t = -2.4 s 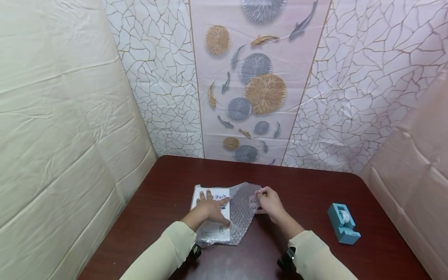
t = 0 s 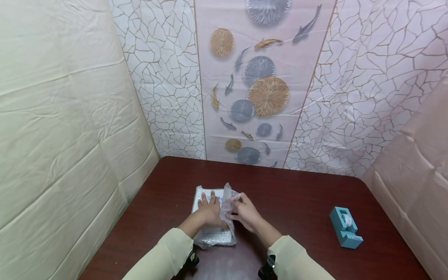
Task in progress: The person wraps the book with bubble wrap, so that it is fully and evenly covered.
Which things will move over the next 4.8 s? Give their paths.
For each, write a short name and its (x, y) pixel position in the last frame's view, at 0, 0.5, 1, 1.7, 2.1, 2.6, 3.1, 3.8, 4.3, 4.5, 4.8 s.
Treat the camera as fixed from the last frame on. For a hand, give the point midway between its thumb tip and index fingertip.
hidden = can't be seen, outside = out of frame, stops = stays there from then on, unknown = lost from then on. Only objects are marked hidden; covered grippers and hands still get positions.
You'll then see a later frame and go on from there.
clear bubble wrap sheet: (221, 217) (215, 218) stops
left hand: (227, 210) (229, 206) (225, 199) (221, 192) (221, 194) (216, 195) (213, 197) (209, 198) (210, 192) (211, 192) (216, 192)
right hand: (237, 198) (233, 197) (231, 198) (226, 212) (225, 213) (225, 211) (228, 204) (226, 205) (225, 206) stops

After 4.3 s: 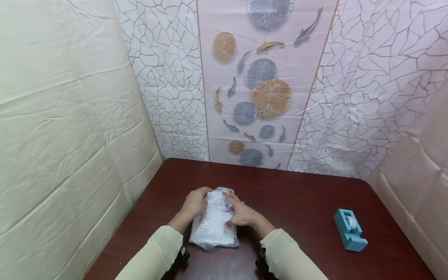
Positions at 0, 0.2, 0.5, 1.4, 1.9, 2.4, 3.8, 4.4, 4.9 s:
left hand: (213, 193) (214, 194) (219, 193) (225, 200) (224, 200) (224, 200) (219, 200) stops
right hand: (228, 207) (228, 208) (227, 210) (227, 212) (228, 212) (226, 213) (222, 220) (222, 220) unknown

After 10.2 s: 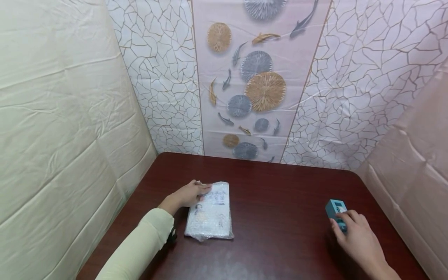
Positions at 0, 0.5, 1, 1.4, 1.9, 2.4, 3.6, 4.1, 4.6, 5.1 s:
right hand: (336, 219) (346, 223) (349, 224) stops

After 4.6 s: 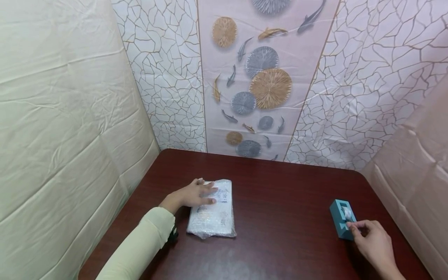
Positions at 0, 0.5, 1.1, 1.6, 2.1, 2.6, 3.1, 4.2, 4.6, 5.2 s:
piece of clear tape: hidden hidden hidden (348, 223) (350, 226) (352, 227) (353, 229) (354, 231) (354, 232) (348, 226)
right hand: (354, 225) (354, 225) (355, 224) (356, 226) (354, 227) (355, 229) (358, 231) (358, 234) (359, 235) (351, 224)

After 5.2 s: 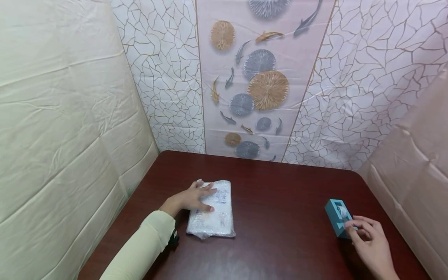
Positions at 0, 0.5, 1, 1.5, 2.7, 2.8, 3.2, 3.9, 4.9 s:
piece of clear tape: (346, 225) (340, 217) (335, 216) (323, 211) (298, 206) (296, 205) (288, 204) (270, 198) (244, 196)
right hand: (348, 223) (345, 216) (337, 215) (326, 211) (301, 205) (300, 204) (292, 205) (275, 199) (248, 198)

